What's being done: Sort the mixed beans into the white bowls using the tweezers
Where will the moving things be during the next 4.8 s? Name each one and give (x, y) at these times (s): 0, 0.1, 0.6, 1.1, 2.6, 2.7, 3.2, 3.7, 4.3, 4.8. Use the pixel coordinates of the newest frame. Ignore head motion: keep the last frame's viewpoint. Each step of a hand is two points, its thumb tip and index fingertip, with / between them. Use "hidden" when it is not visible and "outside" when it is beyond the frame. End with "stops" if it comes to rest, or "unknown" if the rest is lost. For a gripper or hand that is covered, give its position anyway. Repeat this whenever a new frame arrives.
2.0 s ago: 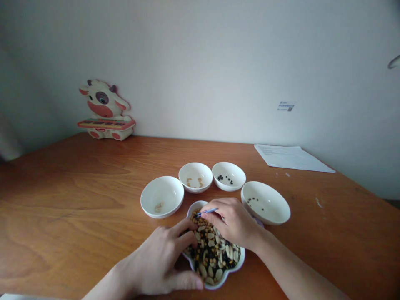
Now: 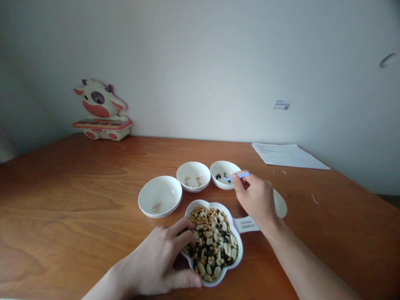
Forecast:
light purple tweezers: (239, 175) (234, 179) (213, 204) (213, 205) (207, 212) (207, 212) (207, 212) (208, 210) (214, 205) (221, 198)
right hand: (233, 176)/(235, 183) (229, 180)/(229, 185) (210, 206)/(208, 210) (209, 207)/(208, 212) (203, 215)/(201, 217) (202, 216)/(200, 217) (202, 215)/(200, 217) (204, 211)/(202, 216) (210, 207)/(209, 213) (220, 197)/(219, 205)

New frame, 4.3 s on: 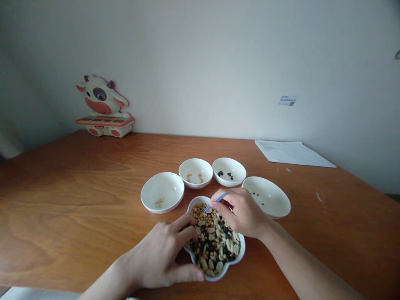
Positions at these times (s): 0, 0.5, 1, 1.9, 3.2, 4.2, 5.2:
light purple tweezers: (217, 201) (224, 195) (223, 200) (221, 209) (224, 217) stops
right hand: (213, 203)/(212, 209) (223, 193)/(222, 202) unknown

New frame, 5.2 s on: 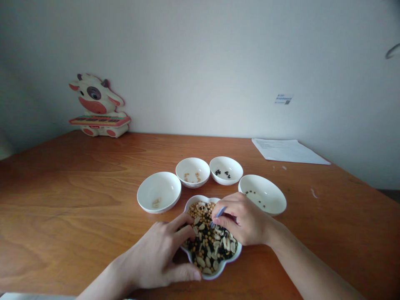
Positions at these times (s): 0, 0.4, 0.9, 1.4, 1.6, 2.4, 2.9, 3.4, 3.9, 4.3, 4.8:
light purple tweezers: (219, 214) (222, 211) (255, 178) (261, 175) (260, 174) (221, 211) (216, 212) stops
right hand: (214, 219)/(215, 225) (217, 214)/(218, 222) (250, 179)/(251, 188) (257, 172)/(260, 182) (255, 173)/(258, 182) (217, 213)/(217, 218) (212, 213)/(211, 219) stops

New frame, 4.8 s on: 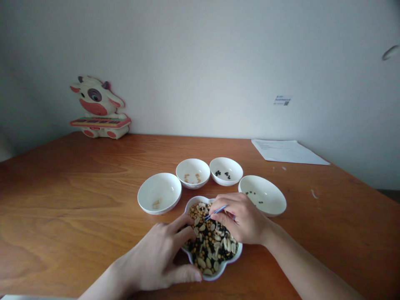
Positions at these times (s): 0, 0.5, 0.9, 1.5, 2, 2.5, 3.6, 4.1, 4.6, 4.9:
light purple tweezers: (216, 212) (219, 209) (220, 207) (233, 196) (221, 198) (220, 199) (217, 207) (217, 207) (219, 205) (230, 198)
right hand: (212, 214)/(212, 219) (215, 210)/(216, 216) (216, 208)/(217, 215) (229, 195)/(230, 204) (217, 200)/(215, 205) (216, 200)/(212, 205) (213, 210)/(213, 215) (213, 209)/(212, 216) (216, 208)/(216, 214) (225, 198)/(226, 207)

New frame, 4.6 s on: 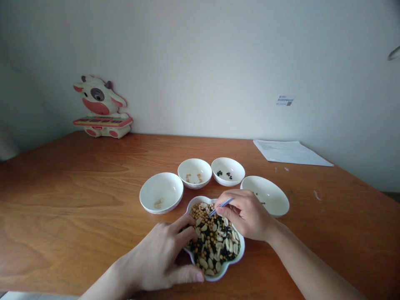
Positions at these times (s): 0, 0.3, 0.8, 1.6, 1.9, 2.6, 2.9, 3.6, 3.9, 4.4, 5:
light purple tweezers: (221, 206) (232, 198) (222, 206) (220, 208) (221, 207) (263, 181) (261, 180) (221, 213) (225, 212) (222, 213) (220, 211)
right hand: (218, 208)/(218, 214) (227, 199)/(228, 208) (218, 209)/(218, 214) (216, 209)/(216, 216) (218, 209)/(217, 215) (256, 181)/(255, 188) (257, 179)/(259, 186) (216, 215)/(218, 222) (217, 217)/(219, 223) (216, 218)/(218, 224) (214, 215)/(214, 220)

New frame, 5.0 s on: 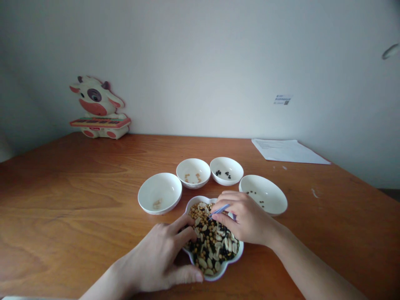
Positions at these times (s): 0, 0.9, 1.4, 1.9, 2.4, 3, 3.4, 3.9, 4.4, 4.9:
light purple tweezers: (219, 211) (219, 210) (220, 209) (226, 204) (247, 190) (256, 179) (231, 202) (221, 211) stops
right hand: (213, 214)/(212, 219) (213, 213)/(213, 219) (214, 211)/(214, 218) (220, 206)/(221, 215) (241, 192)/(239, 199) (251, 180)/(257, 189) (225, 205)/(224, 211) (215, 215)/(216, 220) stops

